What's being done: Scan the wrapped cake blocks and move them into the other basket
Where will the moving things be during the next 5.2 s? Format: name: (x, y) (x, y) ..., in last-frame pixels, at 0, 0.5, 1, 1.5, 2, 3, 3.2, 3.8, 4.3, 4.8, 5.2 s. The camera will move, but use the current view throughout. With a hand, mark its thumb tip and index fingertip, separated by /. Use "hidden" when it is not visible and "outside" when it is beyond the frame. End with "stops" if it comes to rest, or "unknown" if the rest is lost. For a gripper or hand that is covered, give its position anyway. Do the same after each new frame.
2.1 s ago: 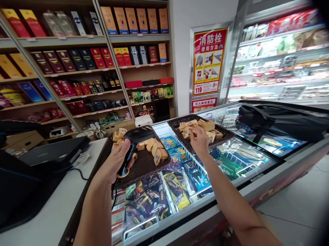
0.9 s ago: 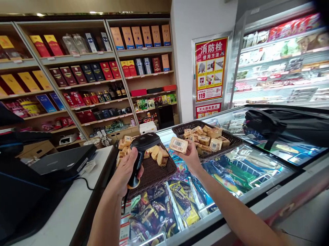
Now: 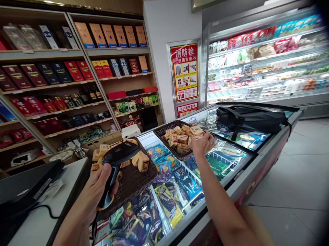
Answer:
black and yellow barcode scanner: (114, 167) (97, 170) (95, 172) (115, 165) (125, 167) (82, 172) (80, 174) (119, 166) (131, 164) (134, 165) (119, 164)
wrapped cake block: (143, 163) (143, 163) (144, 162) (161, 148) (159, 145) (185, 135) stops
wrapped cake block: hidden (136, 162) (136, 162) (136, 162) (136, 162) (136, 162) (136, 163) (155, 150) (158, 148) (159, 148) (162, 132)
left hand: (114, 164)/(112, 185) (100, 162)/(100, 176) (96, 164)/(97, 180) (116, 162)/(114, 178) (126, 165)/(130, 170) (76, 167)/(85, 182) (73, 168)/(85, 183) (120, 162)/(122, 172) (132, 162)/(134, 171) (136, 163)/(138, 171) (118, 162)/(120, 175)
right hand: (190, 134)/(202, 131) (147, 159)/(150, 150) (141, 170)/(142, 155) (164, 143)/(161, 142) (166, 142)/(161, 138) (142, 159)/(136, 151) (143, 167)/(135, 160) (158, 152)/(157, 146) (166, 145)/(163, 145) (166, 146)/(163, 147) (164, 134)/(167, 133)

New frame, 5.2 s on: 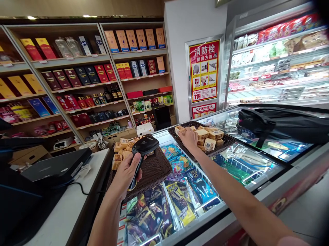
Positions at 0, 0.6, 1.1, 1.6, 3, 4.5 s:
black and yellow barcode scanner: (141, 154) (110, 157) (115, 157) (147, 160) (104, 160) (139, 161)
wrapped cake block: (179, 130) (179, 138) stops
wrapped cake block: hidden (129, 175) (143, 157) (178, 147) (198, 149) (198, 149)
left hand: (141, 152)/(141, 164) (107, 150)/(112, 166) (112, 151)/(118, 165) (145, 155)/(149, 166) (100, 152)/(104, 168) (135, 155)/(144, 166)
right hand: (180, 133)/(183, 131) (130, 183)/(131, 168) (139, 167)/(147, 152) (185, 148)/(179, 140) (168, 155)/(163, 151) (177, 158)/(175, 139)

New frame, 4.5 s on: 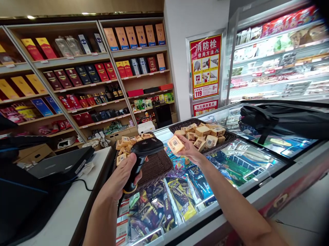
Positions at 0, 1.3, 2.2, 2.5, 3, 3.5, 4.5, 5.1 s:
black and yellow barcode scanner: (140, 157) (135, 154) (98, 161) (102, 159) (135, 154) (154, 152) (140, 150) (119, 153)
wrapped cake block: (175, 144) (214, 136) (215, 140) stops
wrapped cake block: hidden hidden hidden hidden (171, 145) (179, 141) (226, 133) (225, 134)
left hand: (136, 151)/(145, 162) (133, 148)/(133, 166) (98, 151)/(104, 166) (101, 150)/(109, 162) (135, 149)/(135, 162) (157, 152)/(157, 158) (143, 146)/(139, 159) (120, 147)/(124, 157)
right hand: (178, 155)/(175, 136) (207, 135)/(213, 130) unknown

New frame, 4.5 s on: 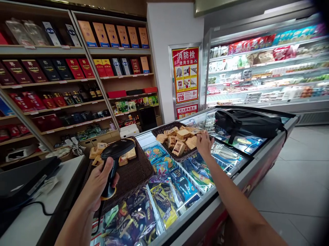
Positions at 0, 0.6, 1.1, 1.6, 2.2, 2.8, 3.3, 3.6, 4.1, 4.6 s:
black and yellow barcode scanner: (115, 161) (90, 166) (94, 173) (119, 175) (126, 178) (106, 176) (112, 176) (110, 176) (113, 176) (114, 178)
wrapped cake block: (131, 153) (129, 154) (132, 150) (157, 148) (155, 152) (164, 131) (166, 131) (165, 133) (165, 133) hidden
left hand: (118, 157)/(113, 171) (91, 159)/(97, 169) (87, 167)/(100, 176) (114, 175)/(126, 176) (125, 178)/(131, 181) (102, 173)/(109, 174) (110, 173)/(114, 178) (108, 173)/(113, 176) (109, 173)/(115, 174) (112, 173)/(117, 175)
right hand: (200, 135)/(200, 132) (129, 158)/(129, 151) (132, 159)/(133, 144) (162, 152)/(158, 141) (162, 159)/(155, 144) (165, 140)/(165, 127) (169, 134)/(166, 129) (165, 142)/(165, 139) (169, 154)/(166, 150) (194, 153)/(192, 150)

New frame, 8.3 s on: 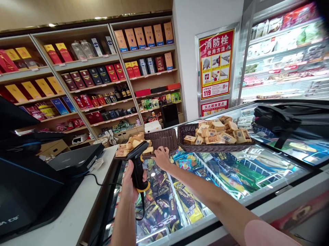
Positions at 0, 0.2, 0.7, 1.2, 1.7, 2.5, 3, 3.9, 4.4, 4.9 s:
black and yellow barcode scanner: (138, 163) (139, 164) (142, 165) (145, 166) (142, 165) (145, 165) (148, 165) (147, 164) (141, 165) (148, 168)
dark brown wicker basket: (148, 145) (144, 152) (145, 150) (142, 153) (141, 155) (139, 159) stops
dark brown wicker basket: (214, 135) (214, 135) (214, 135) (214, 135) (214, 135) (209, 134) (202, 143) (205, 140) stops
wrapped cake block: hidden hidden hidden hidden hidden hidden hidden (157, 156) (152, 158) (183, 147)
left hand: (133, 160)/(142, 164) (135, 160)/(143, 165) (137, 160)/(147, 164) (141, 160)/(149, 160) (136, 160)/(144, 164) (141, 161)/(149, 165) (145, 160)/(152, 163) (142, 159)/(149, 165) (134, 160)/(146, 166) (142, 160)/(155, 165)
right hand: (151, 157)/(154, 155) (154, 161)/(157, 160) (158, 147)/(164, 151) (164, 137)/(168, 141) unknown

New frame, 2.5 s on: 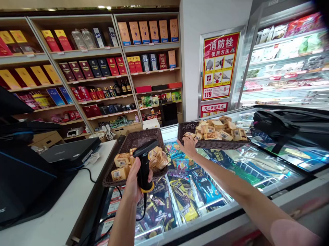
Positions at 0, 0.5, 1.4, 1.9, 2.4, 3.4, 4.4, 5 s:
black and yellow barcode scanner: (144, 162) (147, 163) (146, 161) (139, 161) (147, 165) (158, 165) (141, 163) (140, 156)
dark brown wicker basket: (212, 135) (204, 143) stops
wrapped cake block: hidden hidden (157, 153) (151, 155) (184, 146) (184, 148) (189, 149) hidden
wrapped cake block: hidden hidden hidden hidden hidden hidden (161, 159) (181, 147)
left hand: (141, 157)/(148, 163) (144, 157)/(151, 160) (142, 155)/(148, 162) (133, 156)/(145, 163) (142, 157)/(155, 162) (154, 161)/(158, 171) (132, 156)/(147, 162) (131, 150)/(149, 156)
right hand: (178, 140)/(181, 143) (215, 156)/(223, 165) (202, 160)/(204, 158) (154, 167)/(151, 148) (186, 154)/(183, 133) (189, 153)/(181, 136) (164, 164)/(165, 148) (179, 154)/(182, 138)

